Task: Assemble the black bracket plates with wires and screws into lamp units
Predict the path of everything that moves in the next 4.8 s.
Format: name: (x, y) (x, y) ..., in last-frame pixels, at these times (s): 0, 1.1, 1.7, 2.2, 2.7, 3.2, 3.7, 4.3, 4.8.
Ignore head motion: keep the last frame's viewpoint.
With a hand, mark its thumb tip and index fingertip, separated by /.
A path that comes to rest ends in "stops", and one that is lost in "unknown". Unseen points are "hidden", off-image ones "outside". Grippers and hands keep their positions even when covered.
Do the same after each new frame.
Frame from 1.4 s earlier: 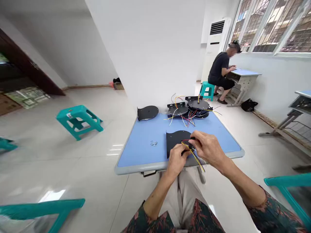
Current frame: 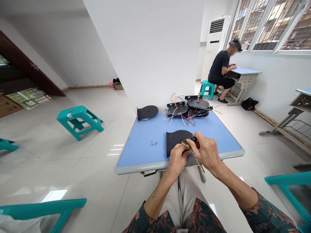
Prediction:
black-handled screwdriver: (193, 140) (192, 138) (192, 139) (193, 139) (192, 139) (191, 138) (192, 139) (205, 130) (199, 138)
left hand: (185, 151)/(190, 152) (188, 151)/(191, 151) (187, 150)/(191, 153) (187, 152)/(191, 153) (186, 151)/(191, 152) (186, 151)/(191, 153) (185, 151)/(191, 153) (168, 155)/(167, 149) (165, 152)/(165, 144)
right hand: (189, 139)/(192, 142) (191, 139)/(189, 138) (189, 138)/(187, 138) (189, 139)/(191, 140) (188, 138)/(192, 142) (188, 138)/(190, 141) (189, 139)/(190, 141) (199, 129)/(202, 133) (195, 140)/(200, 143)

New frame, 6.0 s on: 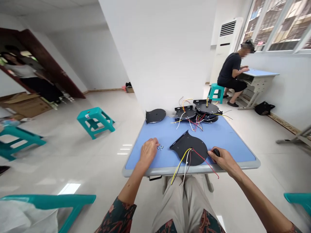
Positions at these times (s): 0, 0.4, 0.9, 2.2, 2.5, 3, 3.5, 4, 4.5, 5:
black bracket plate with colored wires: (190, 148) (190, 148) (190, 148) (191, 148) (196, 148) stops
black-handled screwdriver: (216, 152) (217, 153) (216, 152) (200, 136) (211, 138) (214, 142) (214, 142) (235, 156) (226, 167) (226, 170)
small silver screw: hidden hidden hidden hidden hidden hidden hidden (199, 173) (205, 181) (208, 183)
left hand: (158, 144)/(158, 145) (156, 140)/(155, 141) (191, 158)/(195, 160) (185, 157)/(189, 153) (191, 152)/(194, 149) (189, 152)/(193, 147) (183, 163)/(190, 161) (197, 175)/(199, 170) (202, 183)/(205, 178) (205, 186)/(208, 180)
right hand: (207, 151)/(214, 159) (210, 152)/(211, 157) (208, 151)/(206, 154) (194, 139)/(196, 141) (203, 141)/(207, 143) (205, 143)/(210, 146) (205, 142)/(210, 146) (253, 141)/(241, 154) (242, 154)/(233, 169) (242, 158)/(232, 170)

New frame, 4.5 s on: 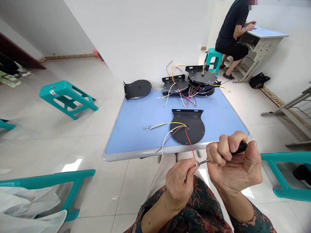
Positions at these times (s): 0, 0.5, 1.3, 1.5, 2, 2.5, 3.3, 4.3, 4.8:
black-handled screwdriver: (226, 153) (225, 156) (231, 172) (229, 173) (231, 177) (235, 155) (222, 141) (210, 117) (212, 118)
left hand: (193, 166)/(197, 161) (196, 167)/(200, 163) (200, 180)/(205, 175) (198, 184)/(202, 177) (182, 179)/(194, 171) (201, 147)/(208, 140) (202, 130)/(205, 132) (201, 129)/(205, 131) (204, 129)/(206, 130)
right hand: (252, 137)/(235, 155) (250, 142)/(234, 157) (250, 172)/(233, 166) (253, 178)/(231, 169) (261, 196)/(233, 177) (250, 169)/(234, 153) (223, 153)/(219, 137) (206, 116)/(205, 116) (208, 115)/(212, 118)

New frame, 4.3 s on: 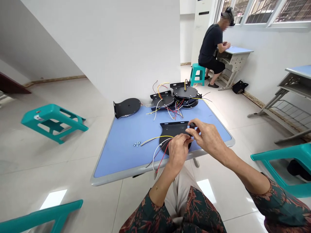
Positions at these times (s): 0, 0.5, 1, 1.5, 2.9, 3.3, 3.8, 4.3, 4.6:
right hand: (187, 127)/(187, 127) (190, 126)/(194, 128) (194, 126)/(190, 126) (191, 127)/(189, 126) (190, 124)/(192, 125) (193, 127)/(192, 127) (194, 127)/(192, 127) (192, 127)/(192, 125) (195, 124)/(194, 125)

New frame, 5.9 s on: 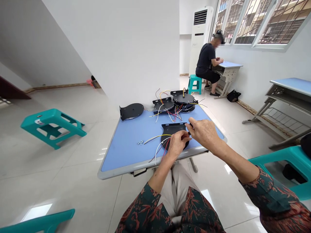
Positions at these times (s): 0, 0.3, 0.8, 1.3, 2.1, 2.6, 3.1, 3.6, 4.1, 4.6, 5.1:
left hand: (188, 138)/(190, 138) (187, 137)/(190, 139) (188, 137)/(189, 138) (188, 136)/(193, 139) (184, 145)/(184, 138) (184, 148)/(185, 139) (186, 148)/(186, 139) (187, 136)/(189, 138) stops
right hand: (188, 124)/(190, 126) (187, 125)/(187, 125) (188, 123)/(192, 125) (187, 124)/(193, 126) (188, 126)/(191, 127) (188, 126)/(191, 128) (186, 125)/(189, 127) (187, 126)/(188, 125) (190, 122)/(186, 120) (192, 122)/(190, 122) (189, 123)/(187, 124)

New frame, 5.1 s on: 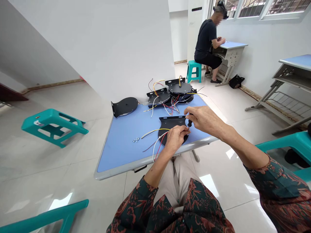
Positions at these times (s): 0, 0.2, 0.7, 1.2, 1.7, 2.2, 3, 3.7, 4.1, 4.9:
black bracket plate with colored wires: (173, 130) (173, 130) (173, 129) (173, 130) (173, 130) (172, 129) (172, 129) (171, 127) (168, 129) (166, 132)
black-handled screwdriver: (190, 121) (188, 122) (188, 120) (192, 123) (192, 121) (192, 120) (198, 120) (194, 110) (181, 108) (163, 108)
small silver screw: hidden hidden hidden hidden hidden (186, 133) (187, 132) (187, 119) (177, 118) (167, 123)
left hand: (187, 132)/(190, 133) (188, 132)/(190, 131) (187, 132)/(189, 133) (189, 135)/(190, 131) (186, 138)/(188, 127) (187, 137)/(185, 125) (187, 137)/(185, 123) (184, 137)/(185, 124) (178, 143)/(181, 131) (173, 147)/(177, 136)
right hand: (187, 115)/(185, 117) (184, 117)/(185, 120) (189, 116)/(190, 119) (191, 118)/(195, 122) (188, 118)/(193, 122) (190, 119)/(196, 122) (194, 119)/(197, 124) (194, 105)/(197, 111) (180, 104)/(182, 108) (163, 105)/(164, 110)

